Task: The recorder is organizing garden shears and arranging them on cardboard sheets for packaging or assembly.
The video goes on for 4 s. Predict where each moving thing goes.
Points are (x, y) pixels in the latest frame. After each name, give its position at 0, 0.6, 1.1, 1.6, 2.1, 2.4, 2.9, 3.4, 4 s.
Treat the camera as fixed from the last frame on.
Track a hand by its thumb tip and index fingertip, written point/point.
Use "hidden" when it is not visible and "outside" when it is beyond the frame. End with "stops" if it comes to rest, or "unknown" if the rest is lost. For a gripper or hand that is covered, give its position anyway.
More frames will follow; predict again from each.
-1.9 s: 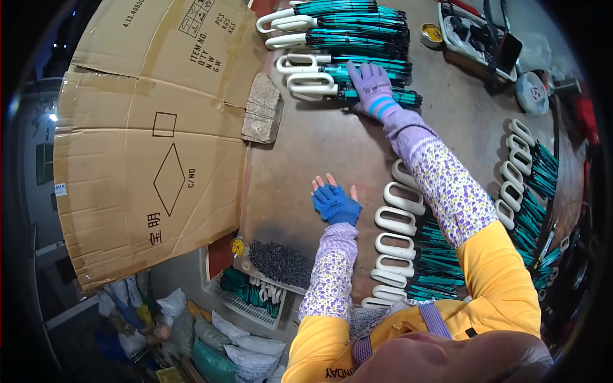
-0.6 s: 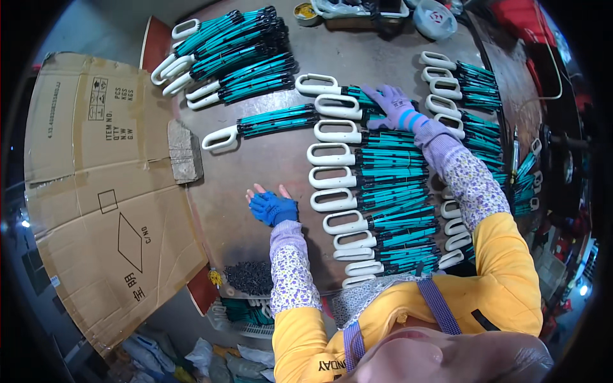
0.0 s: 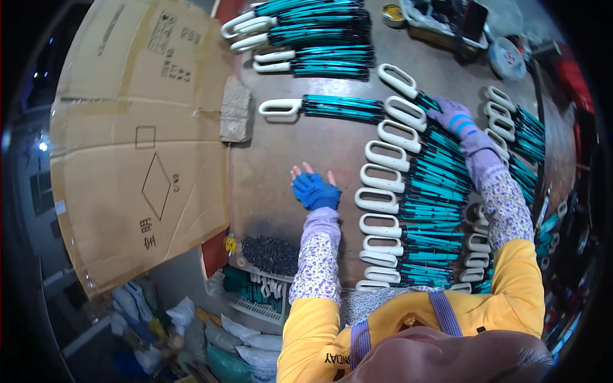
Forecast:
teal folded umbrella frame with white loop handle: (428, 102) (433, 107) (438, 112) (438, 112) (438, 112) (438, 112) (438, 112) hidden hidden
teal folded umbrella frame with white loop handle: (321, 106) (321, 106) (356, 96) (432, 77) (435, 87) (435, 90) hidden hidden hidden
left hand: (327, 173)/(302, 164) (347, 173)/(321, 164) (363, 176)/(339, 163) (327, 166)/(305, 157) (329, 169)/(307, 161) (328, 169)/(305, 162) (323, 155)/(298, 149) (270, 231)/(263, 217) (318, 256)/(323, 248)
right hand: (431, 111)/(434, 98) (402, 108)/(390, 89) (386, 113)/(380, 87) (448, 98)/(446, 86) (439, 106)/(444, 85) (423, 199)/(431, 172) (414, 221)/(428, 199) (422, 207)/(434, 186) (427, 200)/(438, 181)

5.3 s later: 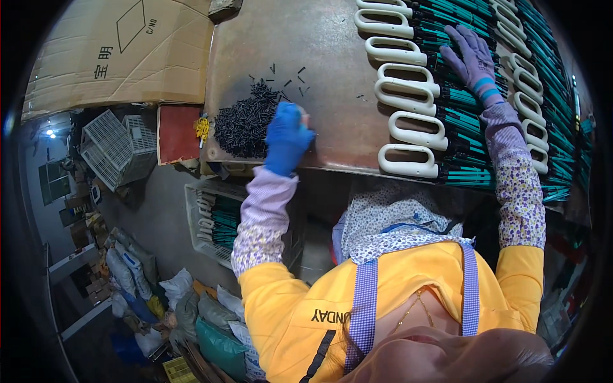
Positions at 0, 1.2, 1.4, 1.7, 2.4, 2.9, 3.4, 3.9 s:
pile of small black pins: (249, 124) (270, 122) stops
left hand: (303, 122)/(301, 119) (251, 72)/(251, 69) (239, 73)/(237, 69) (243, 70)/(233, 71) (240, 69)/(239, 67) (241, 76)/(241, 73) (249, 74)/(248, 70) (237, 67)/(235, 68)

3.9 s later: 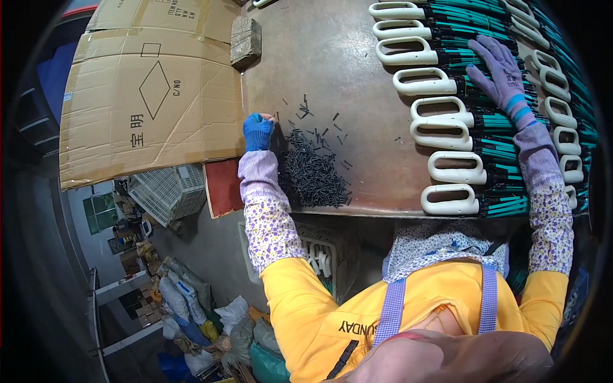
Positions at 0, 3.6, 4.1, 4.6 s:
left hand: (273, 120)/(272, 120) (297, 116)/(293, 113) (285, 114)/(285, 112) (275, 97)/(277, 99)

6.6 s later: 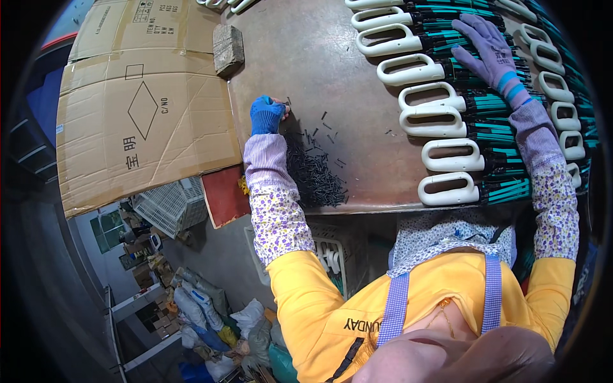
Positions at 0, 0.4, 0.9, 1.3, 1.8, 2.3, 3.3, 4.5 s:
left hand: (287, 107)/(284, 108) (285, 100)/(283, 103) (301, 104)/(299, 101) (316, 115)/(316, 109) (319, 113)/(316, 107) (311, 103)/(305, 93) (291, 91)/(286, 91) (291, 72)/(292, 73)
right hand: (462, 46)/(458, 21) (461, 46)/(458, 22) (460, 45)/(457, 21) (459, 46)/(456, 22) (458, 50)/(459, 22) (462, 45)/(462, 21) (443, 41)/(450, 24) unknown

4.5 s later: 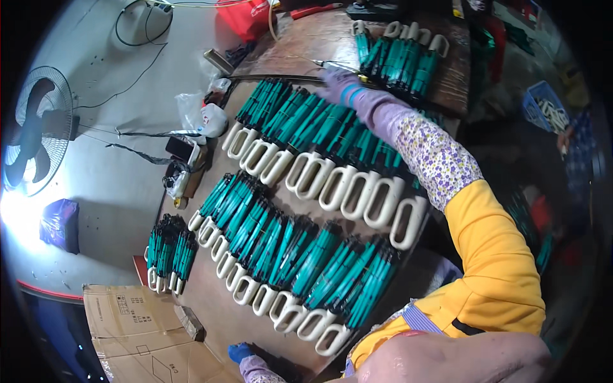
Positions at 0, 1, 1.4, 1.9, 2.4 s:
metal pneumatic tool with brass tip: (338, 67) (336, 44) (454, 157) (449, 180) (449, 184)
left hand: (235, 329)/(236, 328) (240, 328)/(239, 325) (357, 263)/(357, 257) (408, 220)/(406, 216) (412, 221)/(409, 215)
right hand: (320, 90)/(322, 75) (335, 51)/(335, 31) (432, 159)/(409, 138) (422, 202)/(419, 179) (420, 201)/(421, 182)

